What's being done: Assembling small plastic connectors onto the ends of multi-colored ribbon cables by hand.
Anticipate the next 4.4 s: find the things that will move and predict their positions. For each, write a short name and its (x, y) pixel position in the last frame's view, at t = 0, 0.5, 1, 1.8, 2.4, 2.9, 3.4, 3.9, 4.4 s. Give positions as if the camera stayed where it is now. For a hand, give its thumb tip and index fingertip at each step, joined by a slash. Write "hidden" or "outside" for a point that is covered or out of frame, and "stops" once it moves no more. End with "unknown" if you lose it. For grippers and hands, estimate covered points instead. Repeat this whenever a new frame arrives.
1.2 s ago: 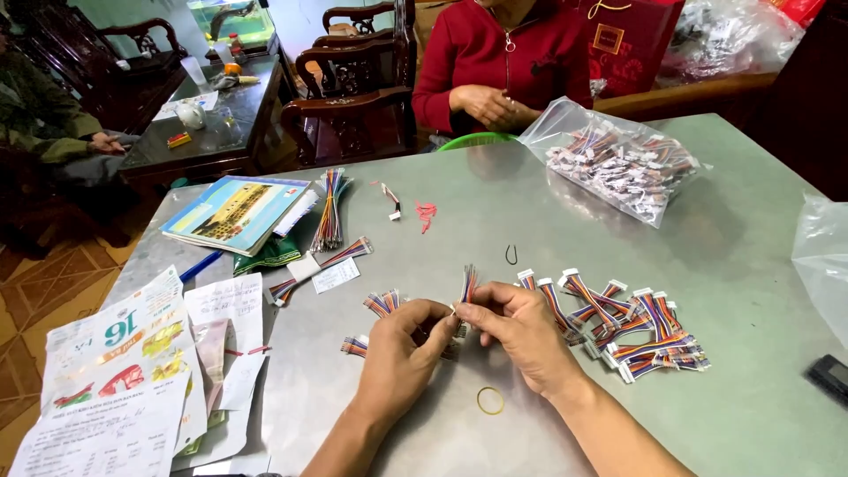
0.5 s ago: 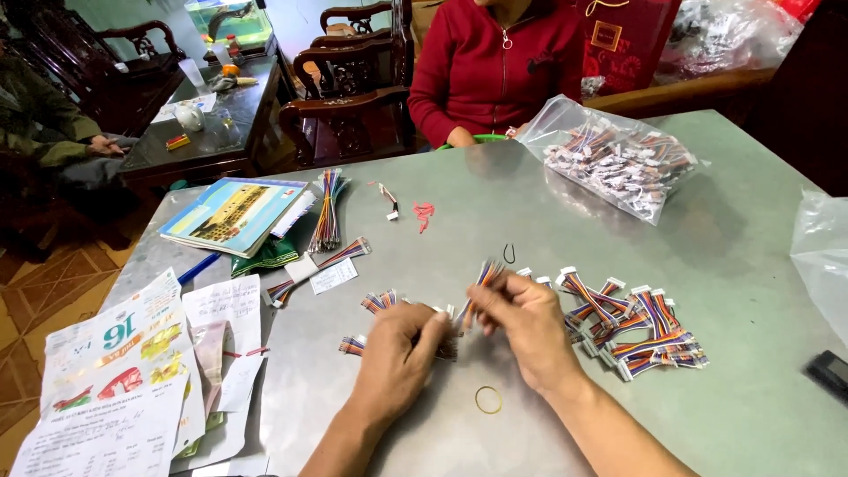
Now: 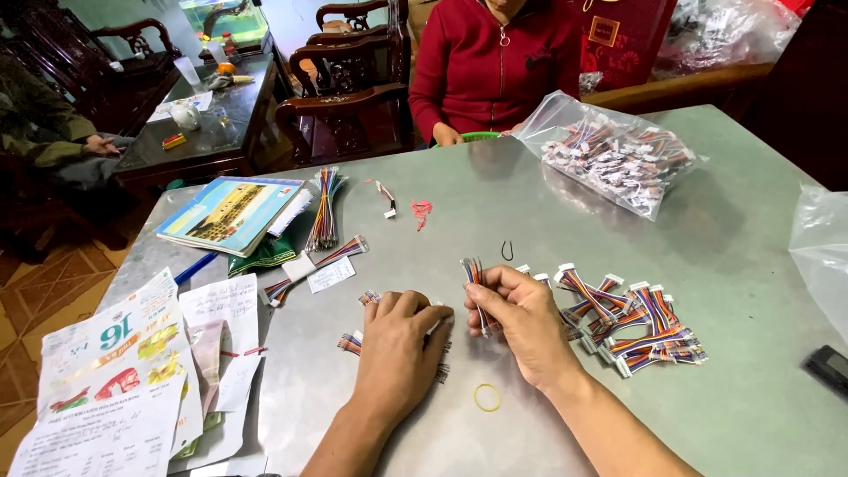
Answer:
multi-colored ribbon cable: (477, 295) (477, 305) (474, 300) (467, 308) (465, 314) (462, 308) (477, 299) (475, 301) (463, 310)
left hand: (448, 320)/(452, 317) (452, 329)/(451, 331) (444, 314)/(448, 311) (433, 306)/(441, 290) (441, 310)/(446, 311) (443, 307)/(448, 313) (442, 316)/(451, 297) (445, 317)/(454, 296) (439, 321)/(451, 301)
right hand: (469, 287)/(470, 293) (466, 305)/(472, 308) (469, 314)/(475, 310) (456, 316)/(457, 312) (451, 324)/(453, 325) (456, 315)/(459, 322) (464, 315)/(470, 320) (464, 320)/(469, 322) (454, 322)/(461, 324)

